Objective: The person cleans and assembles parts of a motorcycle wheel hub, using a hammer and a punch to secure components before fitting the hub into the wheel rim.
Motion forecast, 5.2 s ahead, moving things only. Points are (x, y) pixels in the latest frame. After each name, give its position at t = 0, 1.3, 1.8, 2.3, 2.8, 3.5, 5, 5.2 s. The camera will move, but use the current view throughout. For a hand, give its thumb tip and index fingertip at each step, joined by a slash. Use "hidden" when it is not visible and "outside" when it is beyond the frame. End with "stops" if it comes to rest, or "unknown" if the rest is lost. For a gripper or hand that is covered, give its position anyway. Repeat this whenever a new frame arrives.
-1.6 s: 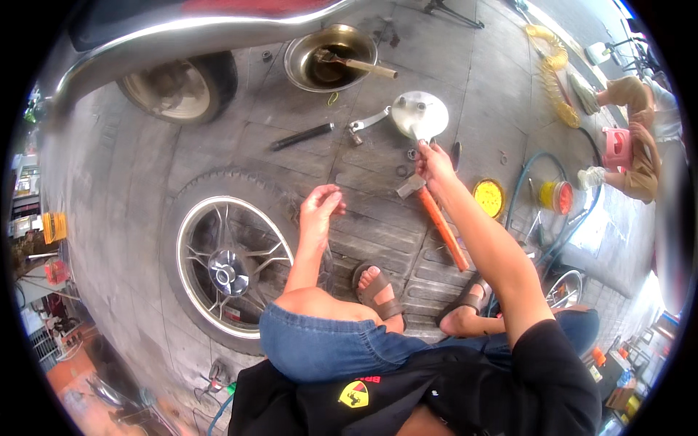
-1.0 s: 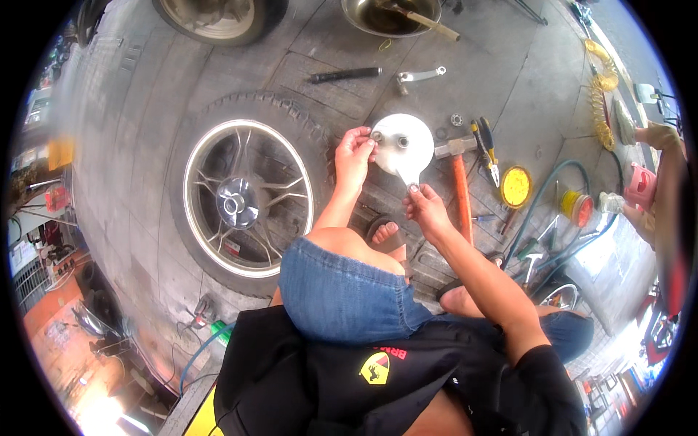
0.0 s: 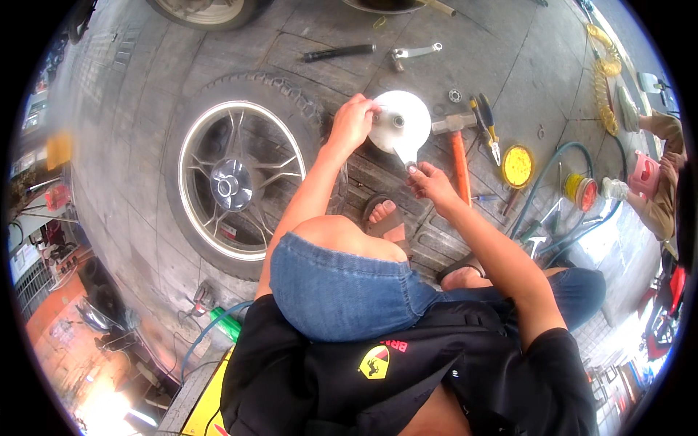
round silver brake backing plate: (398, 123) (399, 126) (410, 112) (404, 113) (406, 112) (402, 113) stops
silver brake lever arm: (417, 51) (418, 56) (408, 123) (383, 140) (386, 138) (387, 151) (400, 141) (400, 141)
left hand: (370, 112)/(377, 108) (391, 158)/(370, 144) (391, 147)/(390, 143) (379, 127)/(381, 130) (384, 124)/(387, 130) (380, 133)/(386, 137) (312, 204)/(314, 200) (305, 204)/(306, 203)
right hand: (410, 169)/(409, 175) (434, 67)/(431, 53) (401, 149)/(412, 145) (392, 160)/(401, 154) (423, 168)/(427, 168) (419, 153)/(435, 124) (386, 164)/(423, 120) (394, 168)/(424, 119)

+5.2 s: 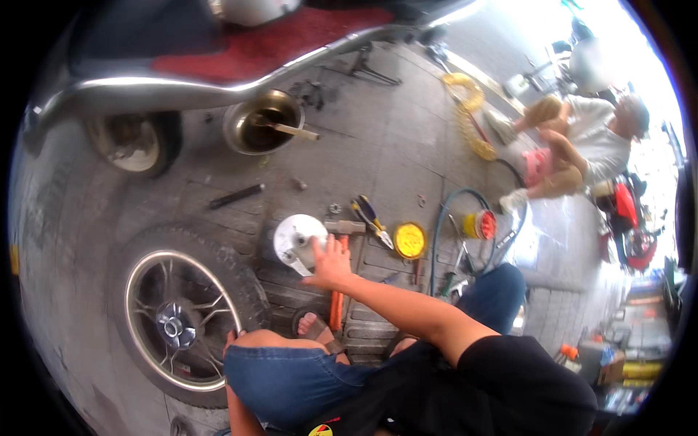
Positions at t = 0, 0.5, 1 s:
motorcycle wheel with black tire: (181, 319) (179, 317) (127, 335)
left hand: (242, 333)/(243, 332) (229, 314)/(234, 316) (69, 357)/(84, 339)
right hand: (304, 284)/(315, 236) (304, 273)/(317, 230) (319, 235)/(302, 231)

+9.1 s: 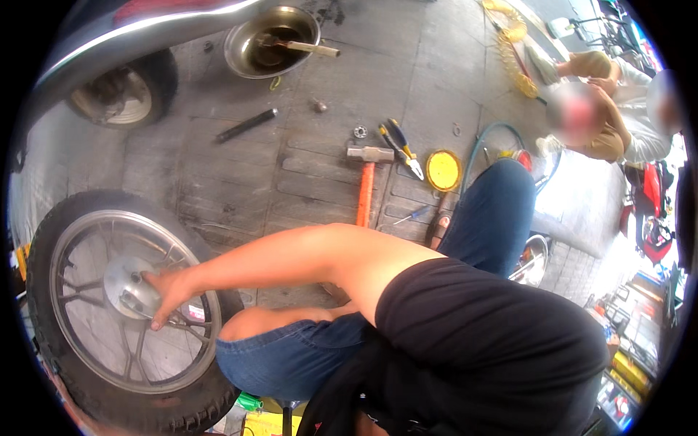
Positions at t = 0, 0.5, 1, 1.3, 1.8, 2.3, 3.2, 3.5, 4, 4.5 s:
round silver brake backing plate: (133, 287) (133, 283) (133, 285) (131, 287) (137, 280) (137, 279) (375, 79) (405, 56) (413, 54) (413, 54)
silver brake lever arm: (140, 307) (145, 300) (147, 298) (146, 300) (152, 300) (147, 297) (372, 101) (406, 71) stops
steel bowl with a brush in it: (272, 43) (272, 43) (272, 43) (272, 43) (272, 43) (272, 43) (272, 43) (272, 43) (267, 36) (248, 32)
right hand: (164, 329)/(150, 271) (166, 318)/(148, 267) (164, 320)/(146, 265) (162, 320)/(144, 266) (158, 269)/(169, 279) (166, 270)/(170, 286) (403, 79)/(406, 91) (418, 53)/(429, 54) (270, 64)/(277, 56) (320, 33)/(320, 31)

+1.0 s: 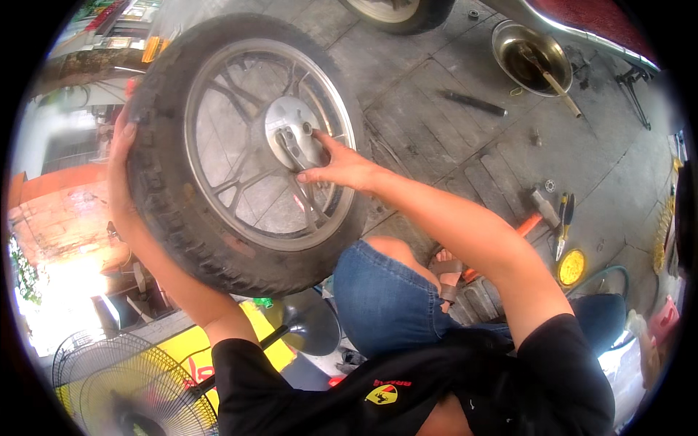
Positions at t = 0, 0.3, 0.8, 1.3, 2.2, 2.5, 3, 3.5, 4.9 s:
round silver brake backing plate: (292, 132) (289, 132) (290, 133) (289, 132) (579, 155) (610, 158) (616, 162) stops
silver brake lever arm: (293, 153) (290, 153) (286, 157) (283, 152) (568, 170) (606, 172) stops
motorcycle wheel with black tire: (256, 150) (254, 151) (255, 149) (250, 148) (252, 138) (245, 138) (239, 141) (240, 152) (477, 187)
steel bowl with a brush in it: (531, 59) (531, 59) (531, 59) (531, 59) (531, 59) (531, 59) (532, 52) (521, 37) (521, 37)
small brownish metal bushing: hidden hidden hidden hidden hidden hidden hidden (563, 80) (618, 180)
left hand: (132, 121)/(136, 93) (132, 123)/(138, 91) (134, 132)/(137, 102) (128, 141)/(125, 110) (132, 135)/(129, 105) (134, 124)/(134, 98) (141, 118)/(142, 98) (136, 129)/(139, 111) (572, 191)/(564, 174)
right hand: (299, 182)/(315, 129) (298, 180)/(312, 128) (320, 141)/(316, 156) (324, 147)/(313, 161) (597, 174)/(591, 184) (620, 165)/(625, 172) (519, 74)/(525, 72) (563, 83)/(564, 81) (623, 187)/(621, 177)

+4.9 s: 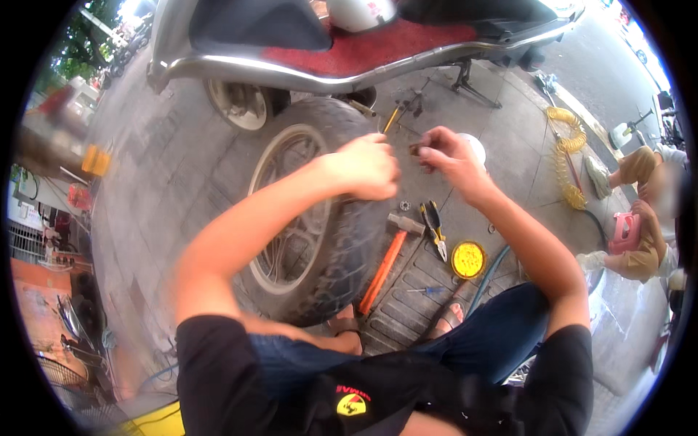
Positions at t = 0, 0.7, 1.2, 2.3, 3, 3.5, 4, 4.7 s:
motorcycle wheel with black tire: (309, 213) (324, 218) (333, 211) stops
small brownish metal bushing: (416, 149) (454, 200) (460, 189) (457, 172) (456, 177) (454, 181) (448, 179) (451, 166)
left hand: (388, 184)/(382, 177) (431, 225)/(430, 221) (456, 180)/(460, 188) (449, 172)/(457, 166) (448, 172)/(450, 167) (448, 176)/(451, 172) (441, 174)/(445, 171) (448, 171)/(455, 159)
right hand: (421, 151)/(420, 146) (461, 200)/(461, 197) (463, 193)/(465, 192) (458, 184)/(464, 177) (460, 184)/(466, 180) (461, 187)/(470, 183) (455, 185)/(460, 180) (458, 175)/(455, 179)

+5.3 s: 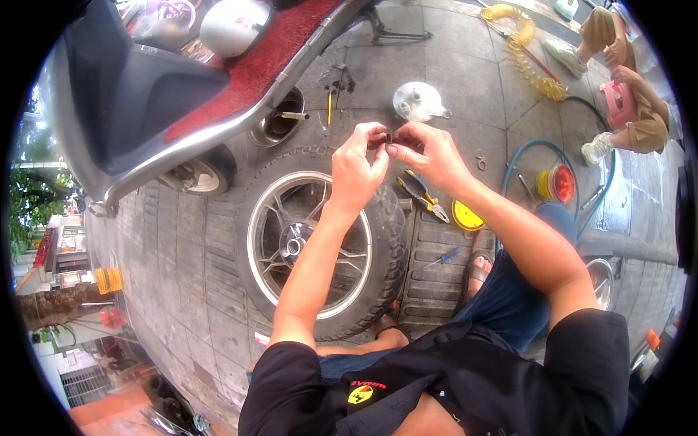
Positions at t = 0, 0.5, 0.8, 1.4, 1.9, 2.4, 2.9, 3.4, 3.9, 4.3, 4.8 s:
small brownish metal bushing: (389, 138) (387, 141) (386, 138) (380, 137) (374, 139) (379, 137) (378, 137) (375, 134) (379, 135) (382, 134) (401, 140)
left hand: (383, 146)/(381, 129) (379, 145)/(372, 130) (379, 146)/(371, 125) (375, 145)/(368, 133) (369, 144)/(365, 134) (375, 144)/(372, 128) (370, 139)/(374, 129) (364, 135)/(364, 122) (374, 141)/(371, 124) (378, 143)/(373, 129) (366, 169)/(362, 138)
right hand: (392, 150)/(399, 141) (394, 150)/(394, 144) (395, 146)/(396, 137) (387, 145)/(390, 131) (383, 142)/(381, 141) (387, 149)/(388, 139) (386, 150)/(387, 139) (385, 146)/(389, 133) (388, 136)/(388, 139) (392, 139)/(397, 133) (406, 144)/(414, 143)

